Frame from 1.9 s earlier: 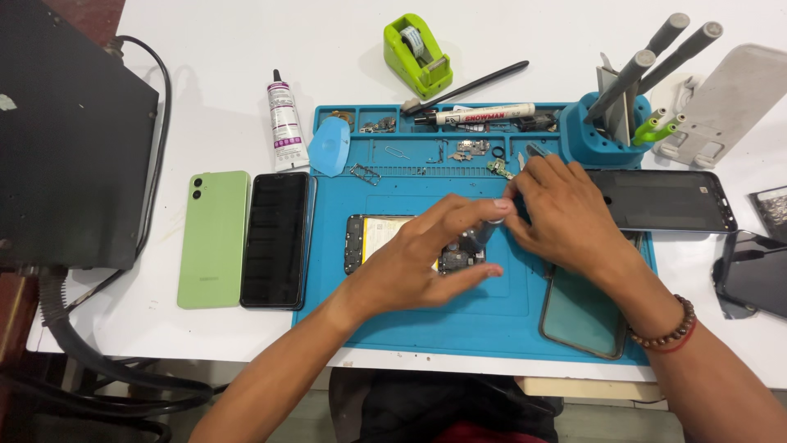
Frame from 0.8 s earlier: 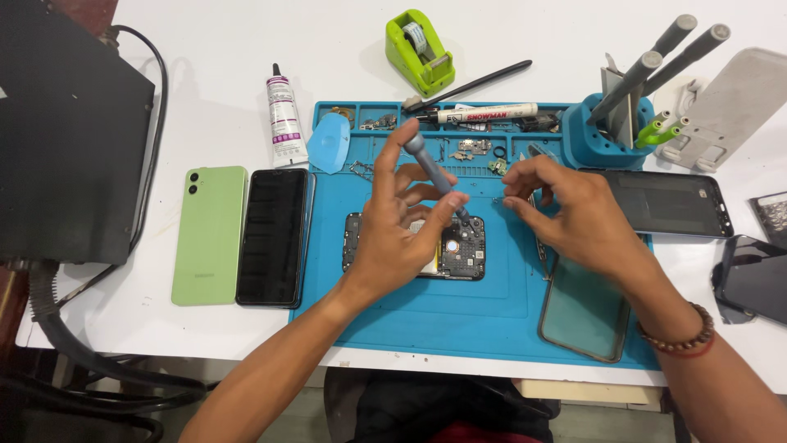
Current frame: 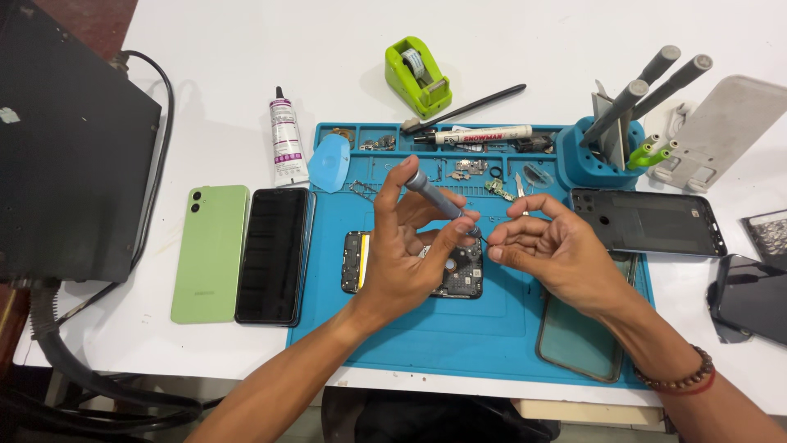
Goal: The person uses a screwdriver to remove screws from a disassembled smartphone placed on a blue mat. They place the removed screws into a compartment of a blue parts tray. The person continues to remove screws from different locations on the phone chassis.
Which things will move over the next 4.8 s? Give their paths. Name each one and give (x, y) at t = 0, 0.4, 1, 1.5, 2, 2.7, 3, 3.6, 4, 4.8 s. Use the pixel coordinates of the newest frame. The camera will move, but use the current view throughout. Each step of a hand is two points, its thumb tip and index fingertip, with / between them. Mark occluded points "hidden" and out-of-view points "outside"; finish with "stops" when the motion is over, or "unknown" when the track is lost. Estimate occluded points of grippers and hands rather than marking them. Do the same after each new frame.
grey-blue precision screwdriver: (441, 202) (446, 205) (475, 219) (490, 237) (488, 231) (489, 238) (491, 238) (442, 195) (448, 197) (463, 214)
left hand: (463, 230)/(413, 158) (467, 235)/(425, 163) (476, 247)/(477, 185) (480, 264)/(494, 215) (506, 273)/(504, 201) (496, 263)/(510, 206) (498, 263)/(514, 203) (461, 223)/(408, 146) (468, 229)/(419, 150) (479, 248)/(457, 174)
right hand: (503, 251)/(509, 219) (500, 254)/(505, 224) (497, 265)/(501, 232) (499, 263)/(497, 232) (521, 252)/(515, 192) (505, 237)/(512, 215) (507, 216)/(521, 200) (504, 254)/(504, 228) (502, 255)/(501, 222) (495, 265)/(492, 237)

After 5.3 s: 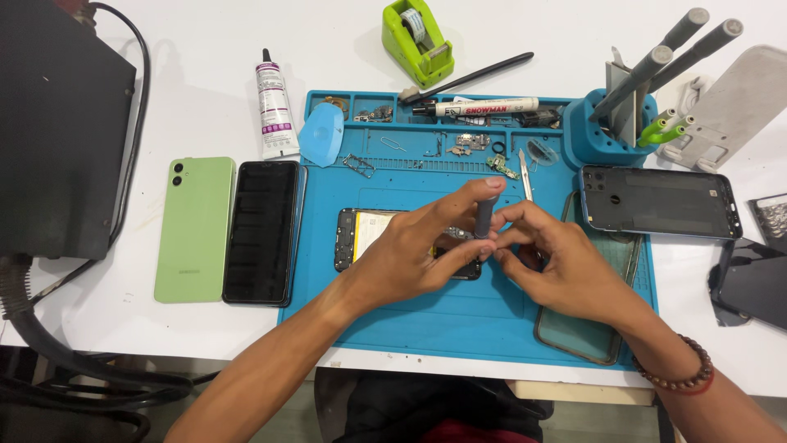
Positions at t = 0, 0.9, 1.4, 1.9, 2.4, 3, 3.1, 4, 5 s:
grey-blue precision screwdriver: (483, 218) (498, 240) (498, 234) (491, 228) (487, 221) (456, 187) (444, 178) (434, 171) (434, 173)
left hand: (490, 257)/(497, 182) (480, 271)/(517, 215) (503, 278)/(518, 202) (489, 262)/(516, 198) (487, 258)/(503, 182) (473, 225)/(447, 136) (463, 213)/(422, 125) (458, 205)/(402, 118) (458, 207)/(403, 123)
right hand: (499, 260)/(493, 229) (495, 273)/(493, 191) (487, 277)/(495, 191) (516, 214)/(520, 188) (504, 210)/(511, 195) (505, 208)/(519, 197) (509, 208)/(518, 196) (488, 233)/(480, 206) (493, 229)/(491, 190)

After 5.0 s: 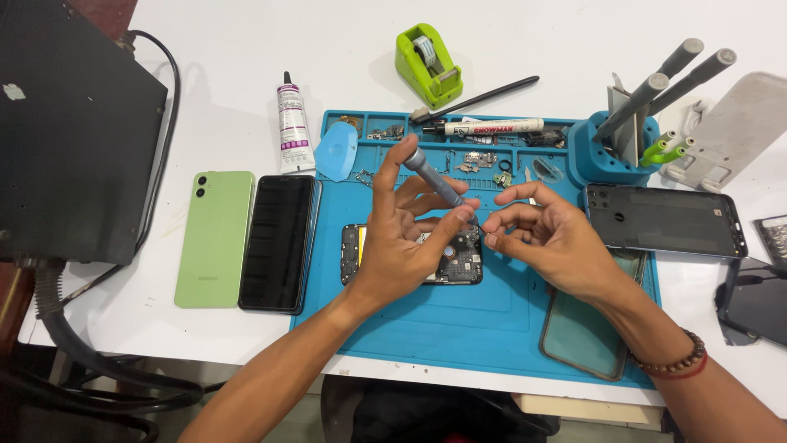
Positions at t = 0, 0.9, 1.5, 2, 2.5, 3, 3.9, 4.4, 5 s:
grey-blue precision screwdriver: (440, 186) (478, 220) (488, 249) (485, 248) (485, 245) (486, 252) (438, 174) (447, 183) (439, 190)
opened smartphone with exposed battery: (412, 253) (412, 253) (412, 253) (412, 253) (412, 253) (412, 253) (412, 253) (430, 255) (464, 252)
left hand: (462, 218)/(413, 139) (481, 259)/(484, 179) (476, 277)/(504, 217) (479, 287)/(496, 221) (482, 279)/(510, 208) (473, 297)/(493, 233) (454, 214)/(405, 113) (477, 252)/(441, 205) (476, 236)/(440, 224)
right hand: (497, 241)/(495, 205) (498, 276)/(486, 231) (495, 273)/(475, 233) (495, 270)/(484, 224) (497, 272)/(476, 218) (496, 261)/(482, 218) (484, 269)/(482, 224) (485, 285)/(481, 205) (518, 246)/(530, 273)

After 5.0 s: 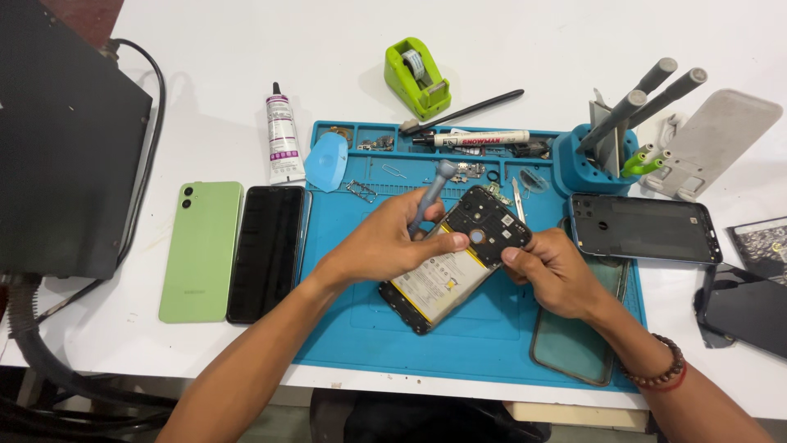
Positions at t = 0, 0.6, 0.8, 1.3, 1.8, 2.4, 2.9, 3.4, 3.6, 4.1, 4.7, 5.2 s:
grey-blue precision screwdriver: (429, 199) (435, 210) (432, 210) (425, 201) (418, 197) (416, 213) (444, 226) (441, 223) (438, 218) (432, 168) (443, 186) (459, 198)
opened smartphone with exposed battery: (454, 260) (464, 270) (466, 271) (464, 261) (464, 243) (419, 256) (425, 273) stops
left hand: (466, 244)/(431, 233) (476, 255)/(437, 244) (474, 251)/(437, 241) (466, 233)/(434, 229) (461, 227)/(431, 223) (433, 250)/(401, 235) (446, 281)/(424, 240) (446, 275)/(425, 238) (453, 263)/(420, 237) (444, 194)/(440, 158) (460, 215)/(424, 145) (473, 229)/(447, 161)
right hand: (506, 253)/(518, 279) (513, 266)/(516, 283) (531, 271)/(534, 280) (513, 253)/(493, 254) (488, 255)/(477, 245) (504, 223)/(503, 207) (484, 228)/(487, 216) (507, 210)/(515, 208) (501, 223)/(507, 212) (485, 247)/(489, 225) (487, 247)/(490, 223) (491, 247)/(496, 222)

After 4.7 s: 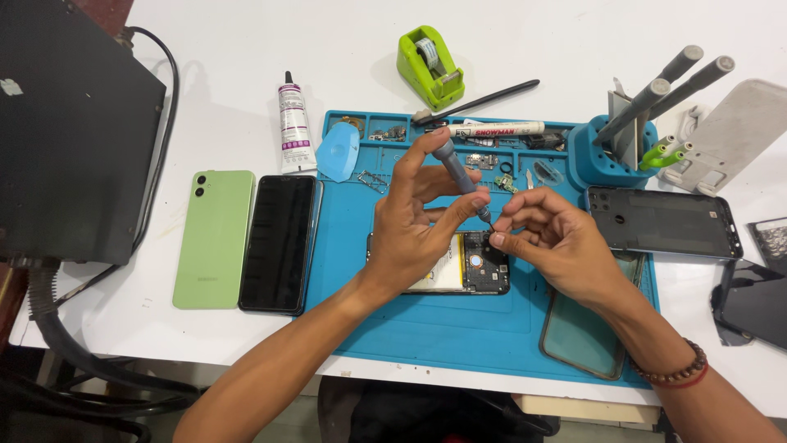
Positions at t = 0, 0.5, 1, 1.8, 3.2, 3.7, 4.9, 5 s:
grey-blue precision screwdriver: (461, 176) (477, 189) (491, 201) (492, 199) (491, 193) (503, 198) (496, 197) (498, 206)
left hand: (478, 206)/(443, 133) (490, 221)/(466, 151) (497, 230)/(493, 169) (495, 236)/(494, 162) (491, 222)/(504, 158) (504, 230)/(523, 168) (498, 224)/(512, 161) (503, 244)/(512, 178)
right hand: (502, 241)/(506, 216) (506, 241)/(513, 215) (532, 247)/(514, 211) (529, 256)/(510, 219) (514, 244)/(506, 210) (515, 244)/(513, 200) (516, 224)/(519, 213) (512, 224)/(518, 213)

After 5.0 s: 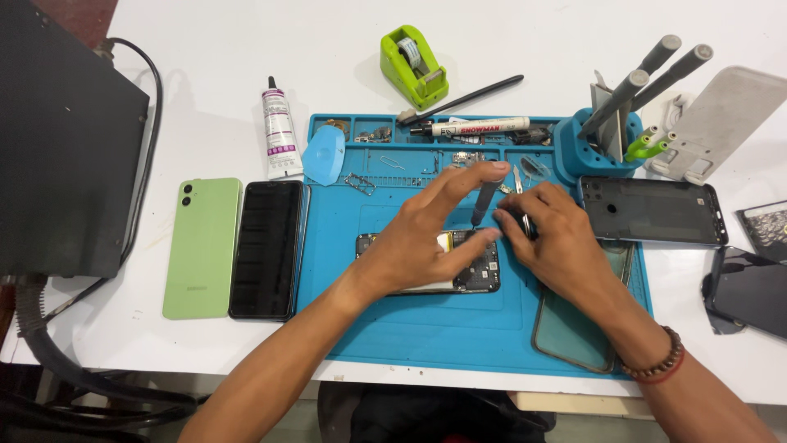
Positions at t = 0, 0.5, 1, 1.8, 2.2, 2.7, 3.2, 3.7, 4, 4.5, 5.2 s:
grey-blue precision screwdriver: (483, 201) (483, 195) (392, 141) (410, 224) (409, 219) (396, 199) (414, 204) (411, 169) (415, 152) (398, 145) (411, 151)
opened smartphone with exposed battery: (428, 262) (428, 262) (428, 262) (427, 262) (435, 281) (443, 275) (435, 282) stops
left hand: (491, 238)/(495, 171) (486, 225)/(498, 158) (396, 172)/(392, 97) (396, 304)/(390, 237) (404, 301)/(403, 227) (394, 264)/(380, 214) (407, 241)/(398, 220) (417, 182)/(406, 190) (428, 176)/(426, 146) (419, 167)/(369, 97) (431, 174)/(392, 105)
right hand: (500, 218)/(506, 207) (506, 214)/(515, 208) (498, 238)/(497, 224) (507, 230)/(505, 217) (497, 235)/(495, 222) (484, 269)/(474, 252) (486, 297)/(469, 287) (502, 226)/(503, 204) (475, 225)/(477, 195) (452, 198)/(461, 168) (456, 202)/(463, 173)

